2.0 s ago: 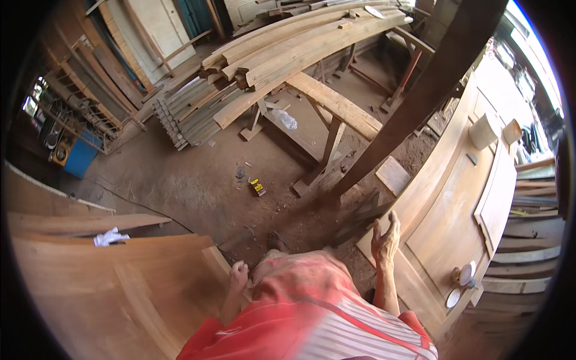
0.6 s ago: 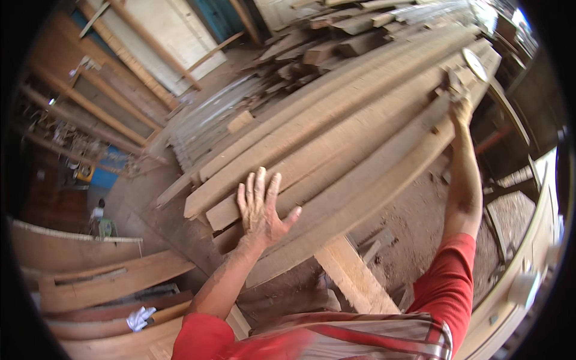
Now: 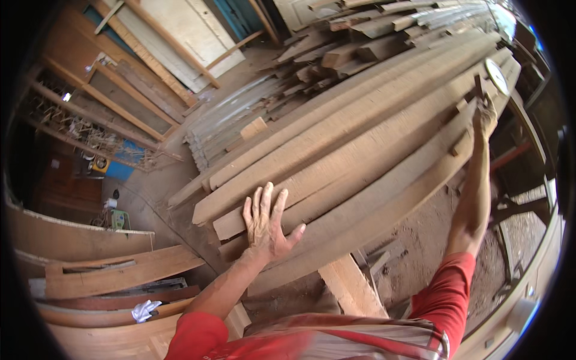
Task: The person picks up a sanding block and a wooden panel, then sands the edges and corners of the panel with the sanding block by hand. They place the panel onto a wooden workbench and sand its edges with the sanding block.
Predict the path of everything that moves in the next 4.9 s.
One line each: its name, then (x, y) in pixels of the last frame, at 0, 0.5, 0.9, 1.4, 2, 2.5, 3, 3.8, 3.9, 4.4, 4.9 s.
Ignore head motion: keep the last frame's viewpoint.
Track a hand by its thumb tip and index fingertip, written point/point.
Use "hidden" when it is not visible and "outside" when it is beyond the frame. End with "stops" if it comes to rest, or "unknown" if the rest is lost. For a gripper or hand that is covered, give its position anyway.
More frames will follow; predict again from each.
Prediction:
sanding block wrapped in sandpaper: (481, 90) (331, 280) outside outside outside hidden hidden hidden hidden hidden hidden
left hand: (302, 226)/(283, 190) (293, 210)/(276, 179) (317, 333)/(334, 321) outside outside unknown
right hand: (479, 98)/(485, 94) (328, 294)/(340, 282) outside outside outside unknown

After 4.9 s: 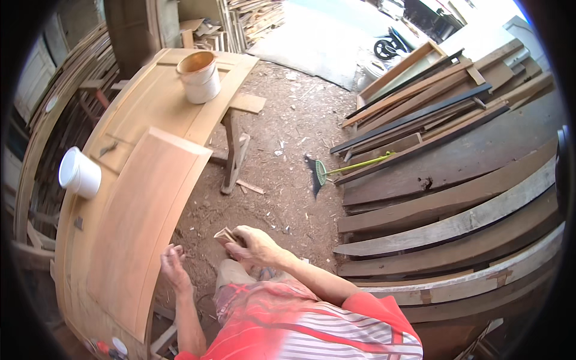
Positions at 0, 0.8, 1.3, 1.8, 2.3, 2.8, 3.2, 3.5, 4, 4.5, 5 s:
sanding block wrapped in sandpaper: (229, 238) (218, 141) (183, 135) (166, 131) (183, 140) (199, 145) (197, 144) (187, 140) (188, 140) (202, 145) (209, 147)
left hand: (169, 250)/(172, 245) (130, 206)/(121, 206) (134, 201)/(122, 199) (135, 206)/(123, 203) (133, 210)/(122, 207) (132, 208)/(122, 205) (133, 206)/(122, 204) (133, 206)/(121, 204) (132, 210)/(122, 206) (131, 207)/(121, 204) (128, 202)/(119, 201)
right hand: (229, 246)/(235, 239) (216, 146)/(219, 138) (179, 137)/(183, 132) (167, 135)/(172, 130) (180, 143)/(184, 140) (197, 149)/(195, 140) (184, 143)/(189, 138) (186, 145)/(191, 138) (185, 143)/(183, 137) (199, 148)/(199, 142) (206, 151)/(209, 145)

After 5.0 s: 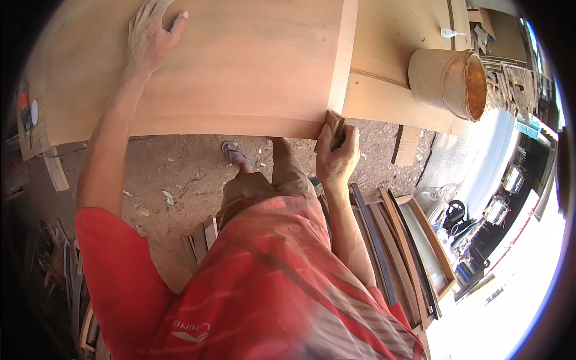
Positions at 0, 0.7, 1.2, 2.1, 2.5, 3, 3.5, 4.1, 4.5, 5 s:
sanding block wrapped in sandpaper: (335, 126) (343, 68) (349, 17) (363, 1) outside (356, 35) (335, 118) (333, 116) (340, 93) (347, 33)
left hand: (181, 9)/outside (177, 17)/outside (174, 22)/(171, 3) (175, 20)/(173, 0) (174, 22)/(173, 2) (172, 22)/(171, 2) (173, 13)/outside (175, 14)/outside (171, 22)/(168, 4) (175, 13)/outside
right hand: (327, 125)/(338, 125) (335, 66)/(346, 73) (340, 16)/(351, 23) outside/(364, 6) outside (352, 30)/(358, 34) (332, 114)/(340, 106) (326, 117)/(337, 113) (334, 89)/(341, 88) (341, 32)/(349, 38)

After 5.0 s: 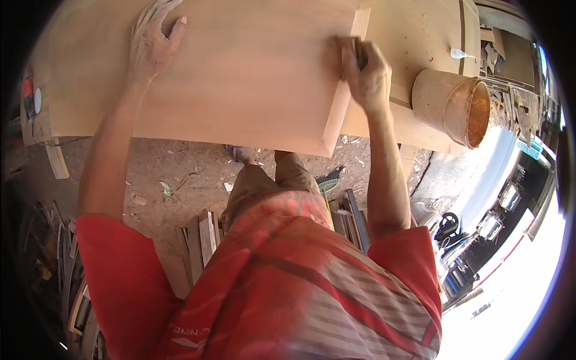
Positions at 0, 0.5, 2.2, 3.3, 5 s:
sanding block wrapped in sandpaper: (353, 50) hidden (329, 100) (357, 195) (326, 147)
beveled wooden panel: (205, 67) (205, 67) (205, 67) (197, 61) (213, 87)
left hand: (180, 15)/outside (180, 14)/outside (169, 27)/(167, 6) (171, 22)/(169, 2) (140, 189)/(145, 180)
right hand: (347, 49)/(355, 55) outside (325, 84)/(334, 77) (348, 180)/(349, 175) (331, 143)/(332, 140)

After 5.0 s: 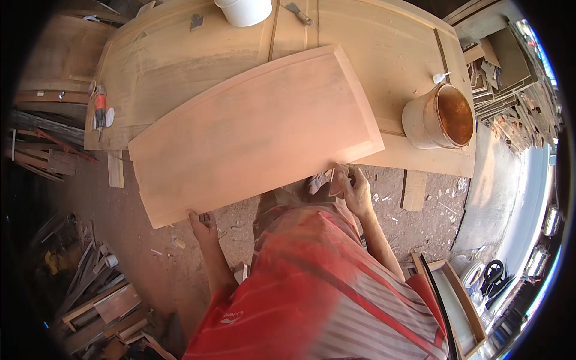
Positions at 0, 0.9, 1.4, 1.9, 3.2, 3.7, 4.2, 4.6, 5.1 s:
sanding block wrapped in sandpaper: (339, 179) (353, 156) (359, 115) (360, 113) (379, 212) (350, 235) (341, 244) (377, 224) (417, 218)
beveled wooden panel: (256, 137) (251, 143) (268, 136) (283, 128) (325, 137) (327, 122) stops
left hand: (188, 210)/(194, 206) (159, 212)/(165, 210) (210, 229)/(214, 225) (262, 236)/(266, 231) (321, 228)/(322, 224) (342, 249)/(350, 215) (339, 262)/(347, 230) (376, 241)/(376, 205) (432, 113)/(401, 98)
right hand: (342, 174)/(344, 174) (357, 144)/(357, 148) (363, 104)/(362, 112) (363, 104)/(364, 110) (377, 213)/(383, 209) (349, 238)/(363, 223) (343, 247)/(354, 230) (388, 227)/(390, 208) (425, 216)/(426, 204)

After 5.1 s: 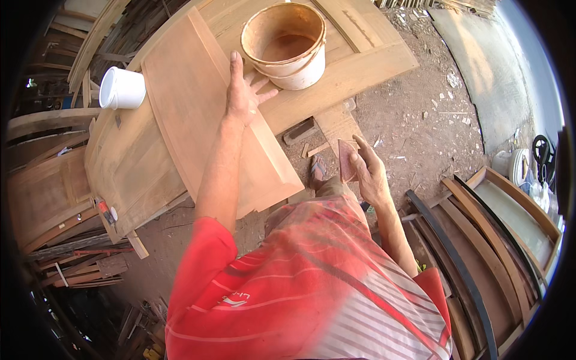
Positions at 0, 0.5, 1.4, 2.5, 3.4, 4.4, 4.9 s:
sanding block wrapped in sandpaper: (347, 160) (384, 167) (311, 146) (301, 179) (295, 178) (289, 168) (245, 84)
stained bucket with brown interior: (284, 47) (338, 15) (359, 15) stops
left hand: (247, 57)/(246, 62) (320, 29)/(311, 15) (300, 159)/(305, 147) (192, 191)/(186, 184) (198, 151)/(177, 151) (196, 152)/(176, 151) (264, 212)/(264, 203)
right hand: (353, 153)/(355, 136) (391, 163)/(394, 153) (312, 152)/(318, 120) (297, 183)/(303, 174) (285, 172)/(290, 160) (276, 159)/(285, 148) (240, 87)/(251, 81)

